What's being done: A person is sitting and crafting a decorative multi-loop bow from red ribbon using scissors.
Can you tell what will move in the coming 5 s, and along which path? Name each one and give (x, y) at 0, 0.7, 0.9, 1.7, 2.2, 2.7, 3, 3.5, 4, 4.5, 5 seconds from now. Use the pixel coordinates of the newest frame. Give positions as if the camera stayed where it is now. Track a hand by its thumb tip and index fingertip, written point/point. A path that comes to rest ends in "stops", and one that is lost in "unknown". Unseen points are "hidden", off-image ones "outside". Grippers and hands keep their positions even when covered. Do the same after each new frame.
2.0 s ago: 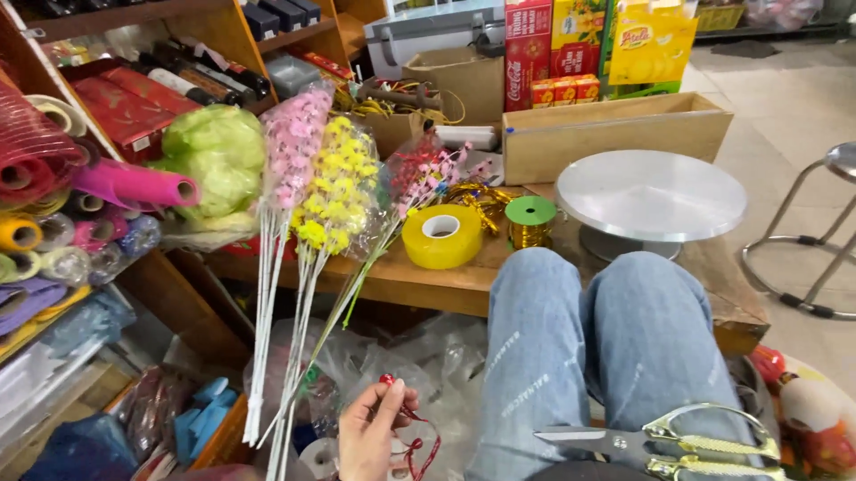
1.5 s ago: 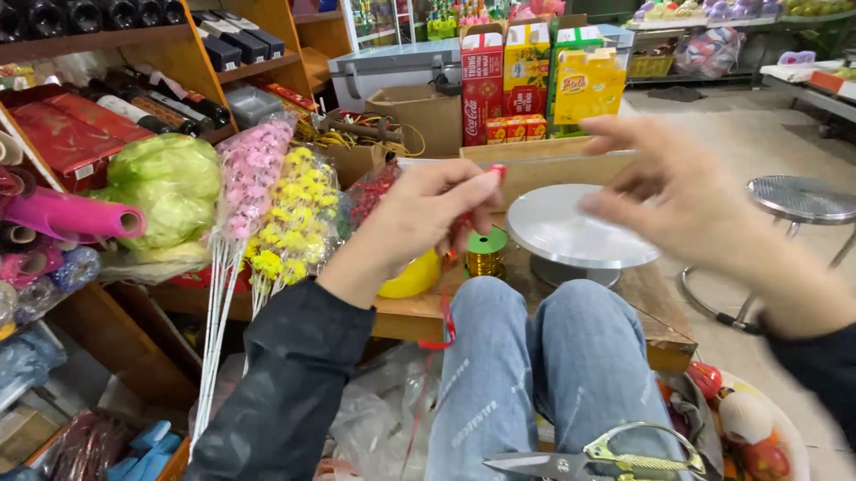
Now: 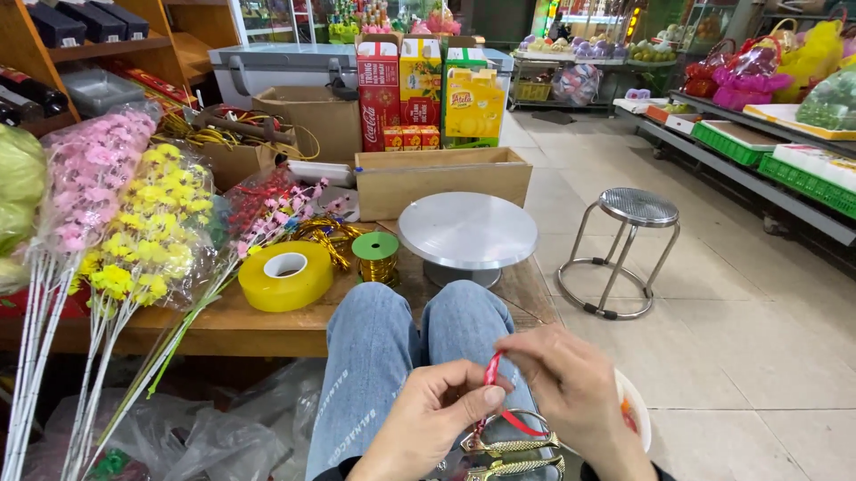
red printed ribbon: (492, 374) (523, 324) (506, 332) (496, 360) (477, 350) (439, 333) (437, 336) (437, 336) (390, 271) (411, 301) (428, 318)
left hand: (499, 389)/(496, 402) (484, 371)/(492, 370) (483, 369)/(485, 367) (492, 378)/(496, 380) (475, 372)/(477, 374) (434, 354)/(437, 359) (428, 360)/(429, 364) (426, 359)/(428, 364) (388, 295)/(387, 297) (404, 319)/(405, 322) (418, 335)/(419, 339)
right hand: (513, 352)/(501, 345) (543, 314)/(536, 310) (514, 323)/(506, 323) (493, 324)/(490, 313) (478, 362)/(486, 373) (446, 352)/(443, 357) (440, 359)/(434, 358) (436, 363)/(431, 358) (477, 307)/(449, 312) (450, 324)/(444, 300) (430, 341)/(425, 334)

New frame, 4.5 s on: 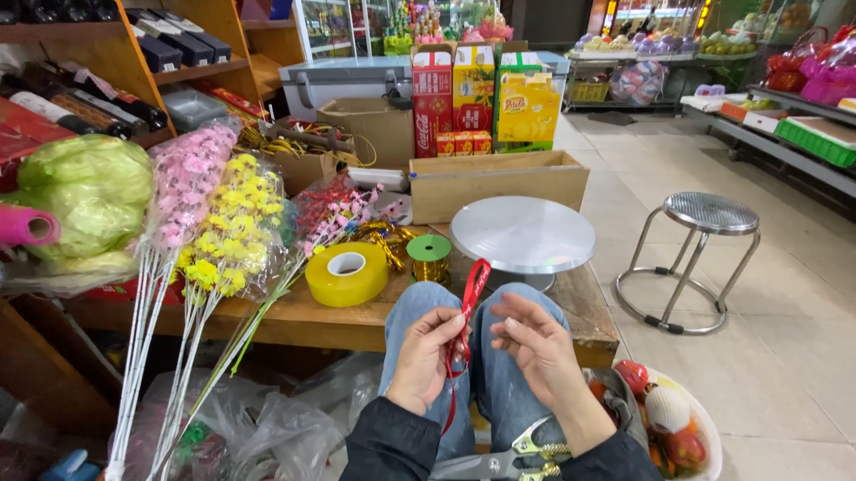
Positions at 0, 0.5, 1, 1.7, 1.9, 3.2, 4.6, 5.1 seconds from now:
red printed ribbon: (469, 299) (486, 317) (486, 318) (488, 316) (489, 316) (497, 332) (523, 382) (499, 389)
left hand: (462, 317)/(463, 319) (475, 332)/(476, 337) (475, 331)/(475, 339) (476, 333)/(475, 340) (477, 333)/(476, 341) (479, 345)/(483, 345) (466, 386)/(461, 382) (459, 413)/(458, 382)
right hand: (508, 323)/(502, 299) (488, 339)/(483, 331) (485, 339)/(480, 333) (485, 340)/(482, 335) (487, 340)/(484, 334) (508, 320)/(504, 329) (518, 387)/(515, 383) (492, 403)/(496, 407)

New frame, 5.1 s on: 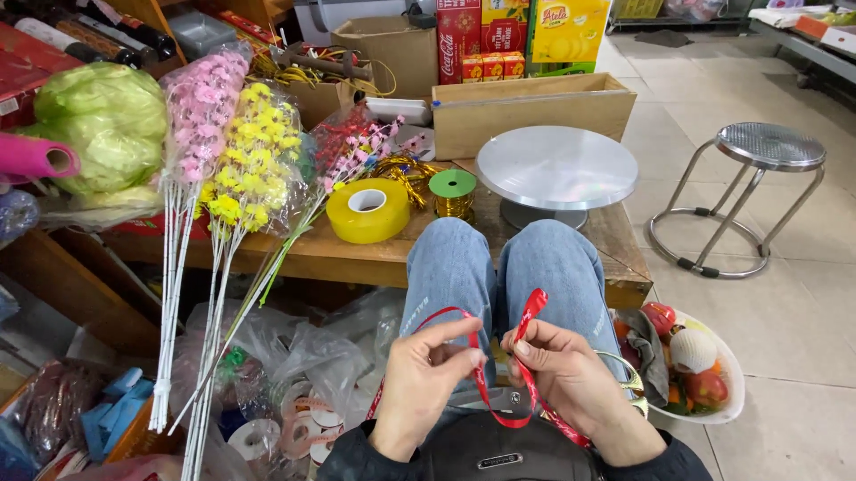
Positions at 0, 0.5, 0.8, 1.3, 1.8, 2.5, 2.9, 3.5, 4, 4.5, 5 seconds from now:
red printed ribbon: (523, 331) (509, 344) (508, 345) (505, 341) (556, 332) (547, 322) (507, 331) (510, 334) (580, 260) (622, 304) (549, 324)
left hand: (481, 353)/(481, 323) (497, 370)/(500, 325) (498, 375)/(503, 328) (488, 373)/(500, 324) (479, 359)/(481, 325) (487, 354)/(504, 330) (489, 358)/(500, 316) (482, 364)/(502, 320) (488, 361)/(509, 362) (416, 303)/(430, 298) (471, 320)/(460, 315)
right hand: (515, 344)/(518, 348) (505, 361)/(496, 357) (503, 361)/(495, 359) (496, 357)/(495, 341) (602, 311)/(577, 301) (535, 337)/(533, 328) (494, 343)/(490, 360) (489, 345)/(484, 327) (559, 267)/(560, 267) (602, 302)/(608, 302) (535, 332)/(535, 329)

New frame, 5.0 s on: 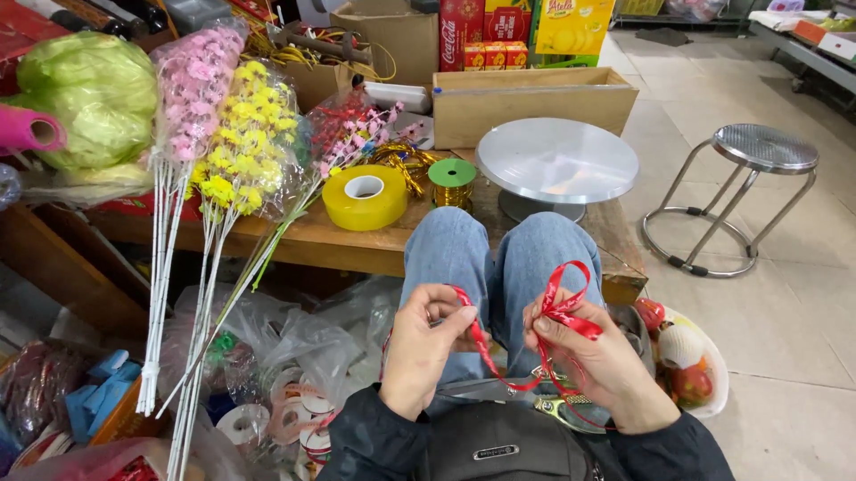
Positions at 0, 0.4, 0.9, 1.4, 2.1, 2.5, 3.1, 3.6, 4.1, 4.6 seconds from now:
red printed ribbon: (551, 315) (532, 322) (516, 326) (517, 326) (516, 329) (516, 330) (534, 316) (614, 282) (542, 325) (523, 329)
left hand: (473, 309)/(462, 304) (488, 337)/(490, 317) (497, 353)/(503, 316) (501, 359)/(505, 311) (498, 360)/(509, 315) (495, 361)/(507, 313) (486, 350)/(505, 329) (496, 343)/(501, 321) (495, 343)/(509, 317) (501, 354)/(504, 308)
right hand: (537, 323)/(536, 320) (517, 333)/(515, 326) (502, 336)/(492, 335) (505, 336)/(495, 329) (502, 337)/(491, 320) (501, 338)/(491, 321) (550, 311)/(543, 304) (658, 276)/(626, 270) (524, 336)/(525, 326) (505, 333)/(496, 326)

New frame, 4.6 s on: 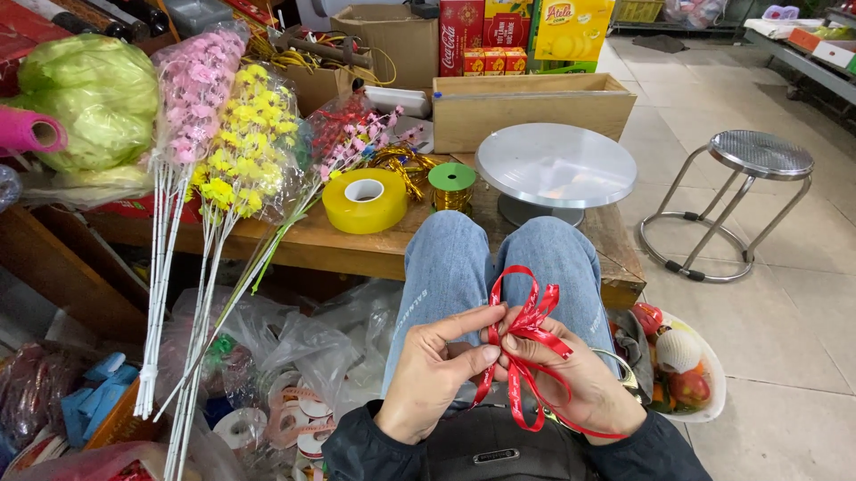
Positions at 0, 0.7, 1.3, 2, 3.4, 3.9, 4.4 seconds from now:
red printed ribbon: (522, 331) (521, 332) (551, 291) (639, 324) (548, 333) (525, 339) (515, 340)
left hand: (499, 356)/(503, 310) (498, 355)/(505, 310) (476, 333)/(485, 313) (401, 263)/(419, 245) (475, 340)/(474, 313) (487, 357)/(489, 323) (496, 362)/(496, 326)
right hand: (503, 336)/(495, 328) (504, 336)/(492, 322) (536, 297)/(535, 289) (608, 329)/(624, 321) (533, 343)/(535, 336) (511, 351)/(507, 340) (502, 349)/(492, 333)

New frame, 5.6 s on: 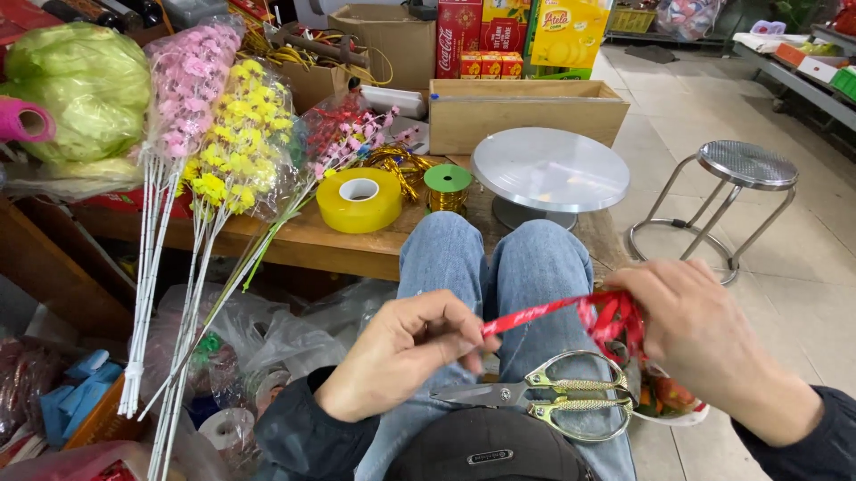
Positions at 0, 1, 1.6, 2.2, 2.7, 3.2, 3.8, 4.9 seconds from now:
red printed ribbon: (599, 313) (508, 344) (512, 342) (573, 293) (596, 324) (583, 330) (531, 340) (544, 369)
left hand: (474, 339)/(477, 342) (486, 359)/(495, 316) (487, 366)/(505, 322) (488, 357)/(510, 358) (408, 305)/(426, 301) (448, 303)/(439, 283) (493, 360)/(498, 322) (468, 329)/(473, 303)
right hand: (636, 309)/(607, 292) (491, 347)/(479, 335) (492, 352)/(489, 338) (553, 296)/(562, 283) (582, 324)/(594, 314) (559, 334)/(567, 326) (511, 347)/(503, 336) (559, 346)/(547, 347)

